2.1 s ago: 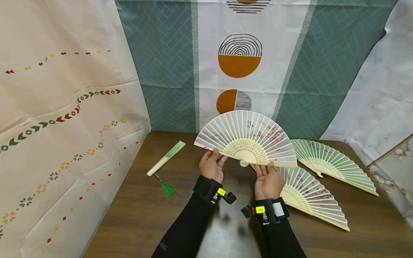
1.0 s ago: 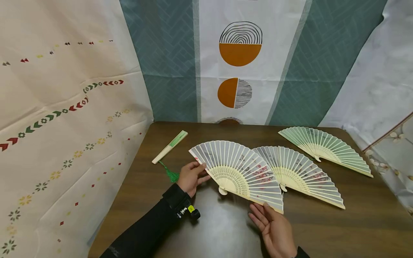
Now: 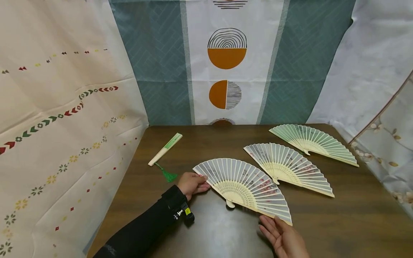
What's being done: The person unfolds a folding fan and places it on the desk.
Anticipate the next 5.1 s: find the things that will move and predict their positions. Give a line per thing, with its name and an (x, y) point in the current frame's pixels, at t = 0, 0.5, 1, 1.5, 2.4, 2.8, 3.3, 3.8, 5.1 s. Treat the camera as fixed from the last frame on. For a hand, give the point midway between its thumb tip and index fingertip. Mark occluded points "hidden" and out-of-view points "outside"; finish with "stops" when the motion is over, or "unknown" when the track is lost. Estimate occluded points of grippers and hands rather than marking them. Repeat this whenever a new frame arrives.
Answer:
green folding fan with tassel: (166, 149) (166, 149) (166, 149) (166, 149) (171, 154) (175, 156) (182, 148) (210, 140) (219, 137)
left hand: (206, 179) (209, 180) (201, 175) (184, 137) (172, 152) (175, 156) (183, 145) (207, 137) (212, 141)

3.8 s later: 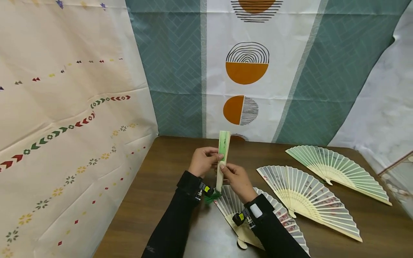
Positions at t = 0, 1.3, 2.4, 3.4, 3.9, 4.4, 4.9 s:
green folding fan with tassel: (222, 159) (233, 155) (239, 149) (242, 145) (245, 143) (246, 140) (249, 139)
right hand: (217, 166) (230, 169) (243, 164) (249, 160) (254, 159) (258, 158) (262, 158)

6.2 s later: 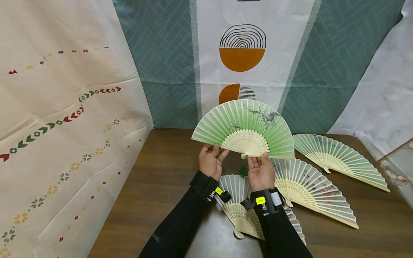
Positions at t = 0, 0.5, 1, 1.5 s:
green folding fan with tassel: (245, 128) (220, 124) (181, 142) (182, 148)
left hand: (216, 143) (192, 148) (156, 160) (155, 164)
right hand: (264, 151) (237, 140) (201, 151) (200, 153)

